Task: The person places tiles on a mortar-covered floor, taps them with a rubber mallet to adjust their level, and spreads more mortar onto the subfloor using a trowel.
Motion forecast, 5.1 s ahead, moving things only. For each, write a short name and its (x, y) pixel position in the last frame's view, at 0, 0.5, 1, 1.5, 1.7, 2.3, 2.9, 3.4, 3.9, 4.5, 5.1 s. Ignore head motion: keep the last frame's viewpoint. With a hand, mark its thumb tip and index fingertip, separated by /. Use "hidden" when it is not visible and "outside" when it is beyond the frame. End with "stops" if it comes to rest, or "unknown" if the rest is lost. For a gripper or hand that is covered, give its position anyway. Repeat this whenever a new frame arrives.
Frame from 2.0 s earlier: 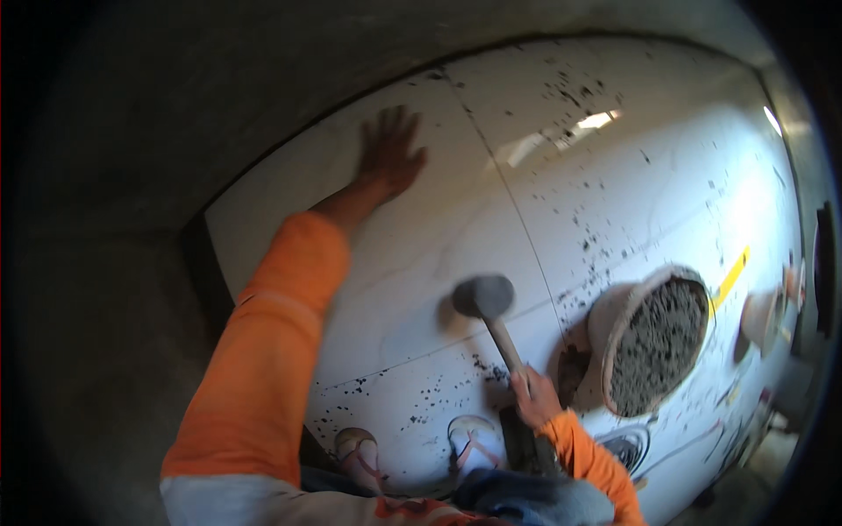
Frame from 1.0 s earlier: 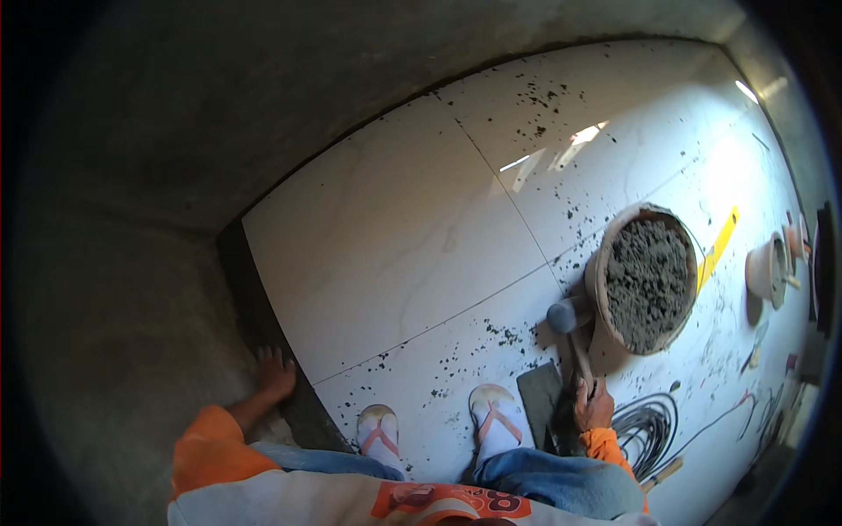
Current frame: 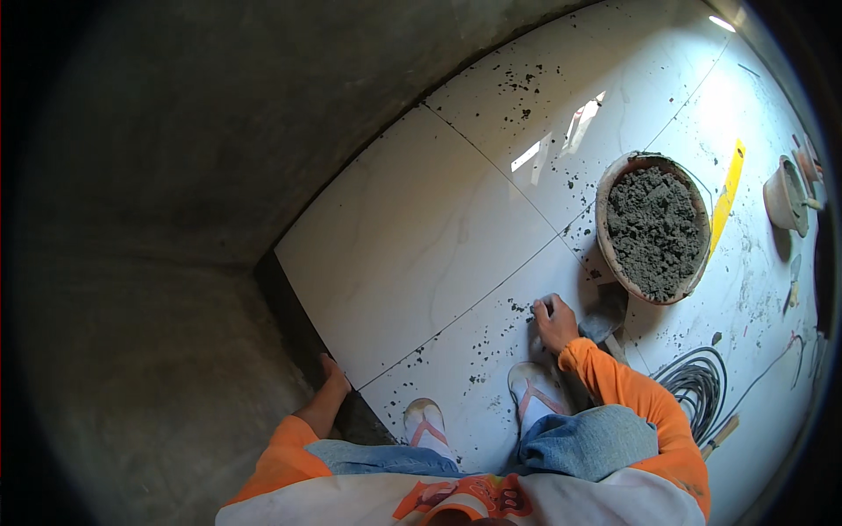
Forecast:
large white marble-look tile: (405, 243) (411, 246) (315, 162) (290, 157) (287, 156) (289, 151) (288, 147) (290, 148) (292, 147) (297, 139) (289, 149)
left hand: (324, 350)/(344, 347) (309, 357)/(327, 356) (225, 264)/(207, 240) (175, 180)/(162, 177) (173, 181)/(160, 175) (173, 178)/(162, 173) (173, 175)/(168, 181) (178, 176)/(167, 184) (184, 170)/(171, 181) (185, 174)/(173, 181) (179, 175)/(168, 185)
right hand: (536, 301)/(541, 305) (489, 266)/(489, 286) (407, 98)/(385, 101) (653, 196)/(675, 180) (643, 204)/(665, 186) (652, 230)/(661, 216) (475, 126)/(472, 124) (628, 148)/(639, 136) (652, 247)/(665, 236) (452, 143)/(448, 136) (644, 236)/(660, 224)

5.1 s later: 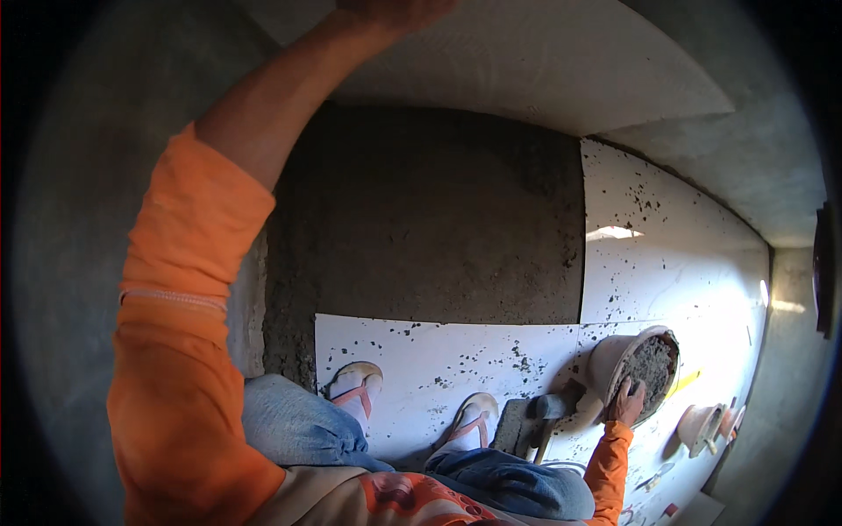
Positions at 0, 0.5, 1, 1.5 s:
large white marble-look tile: (493, 55) (497, 56) (509, 74) (549, 78)
right hand: (631, 380)/(642, 380) (588, 260)/(593, 234) (634, 372)/(646, 376) (664, 346)/(657, 337)

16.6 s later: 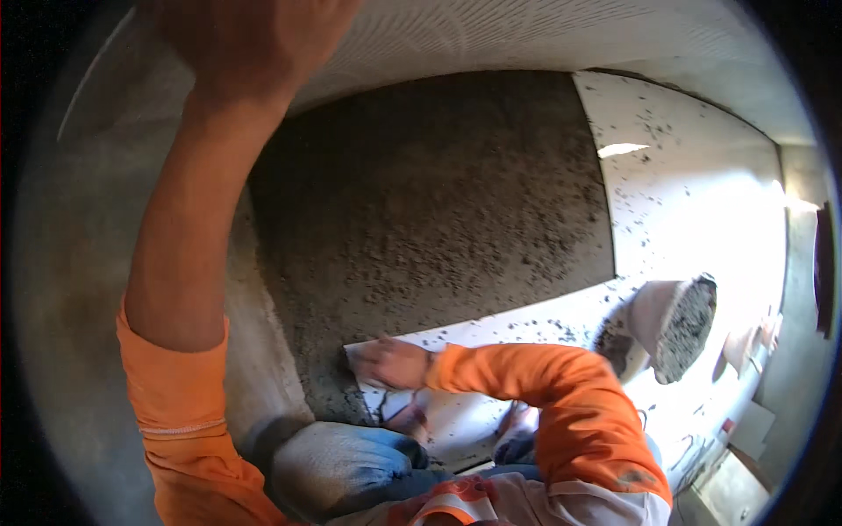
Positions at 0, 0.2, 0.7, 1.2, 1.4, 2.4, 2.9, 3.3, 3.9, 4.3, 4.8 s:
rubber mallet with wooden handle: (616, 355) (616, 355) (616, 355) (616, 355) (616, 355) (588, 340) (529, 146) (536, 154) (524, 184) (519, 166) (504, 190)
large white marble-look tile: (408, 29) (453, 113) (473, 212) (461, 191) (472, 191) (480, 193) stops
left hand: outside (436, 173)/(399, 116) (432, 333)/(441, 318) (434, 318)/(443, 309) (425, 314)/(434, 305) (475, 108)/(458, 79) (475, 118)/(460, 86) (478, 138)/(464, 103) (489, 118)/(516, 98) (480, 123)/(507, 103) (480, 128)/(508, 106)
right hand: (370, 379)/(355, 364) (540, 383)/(543, 372) (568, 458)/(561, 454) (603, 496)/(598, 483) (603, 488)/(599, 478) (594, 381)/(595, 385) (551, 203)/(556, 218) (544, 203)/(549, 217) (528, 227)/(525, 247) (528, 211)/(527, 233) (527, 229)/(539, 229)

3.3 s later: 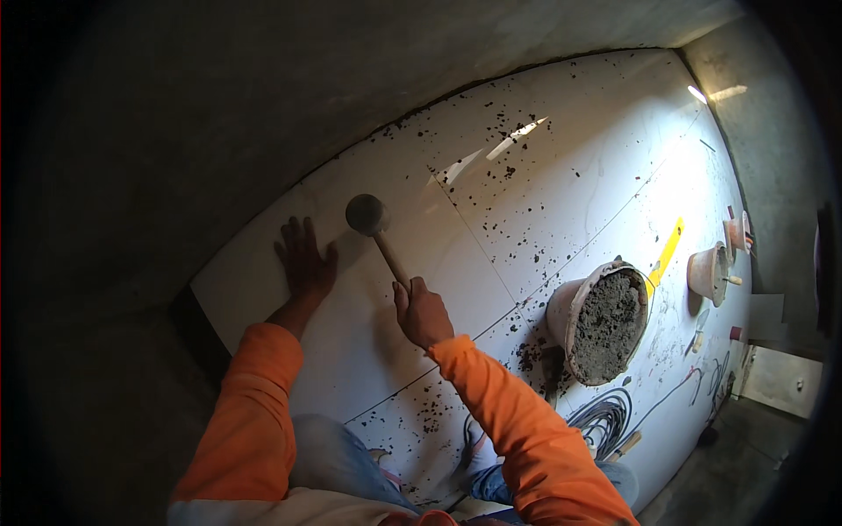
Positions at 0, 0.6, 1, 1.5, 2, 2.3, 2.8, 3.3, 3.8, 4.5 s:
rubber mallet with wooden handle: (379, 238) (380, 269) (372, 254) (365, 284) (397, 268) (396, 238) (354, 279) (329, 320) (342, 295) (450, 365)
left hand: (329, 243)/(305, 217) (331, 219)/(349, 184) (328, 225)/(346, 191) (330, 229)/(347, 193) unknown
right hand: (395, 289)/(410, 294) (391, 316)/(401, 327) (387, 300)/(400, 313) (395, 313)/(407, 306) (405, 291)/(413, 295) (400, 288)/(405, 304) (383, 319)/(390, 317) (373, 335)/(378, 326) (382, 339)/(390, 330) (452, 425)/(454, 432)

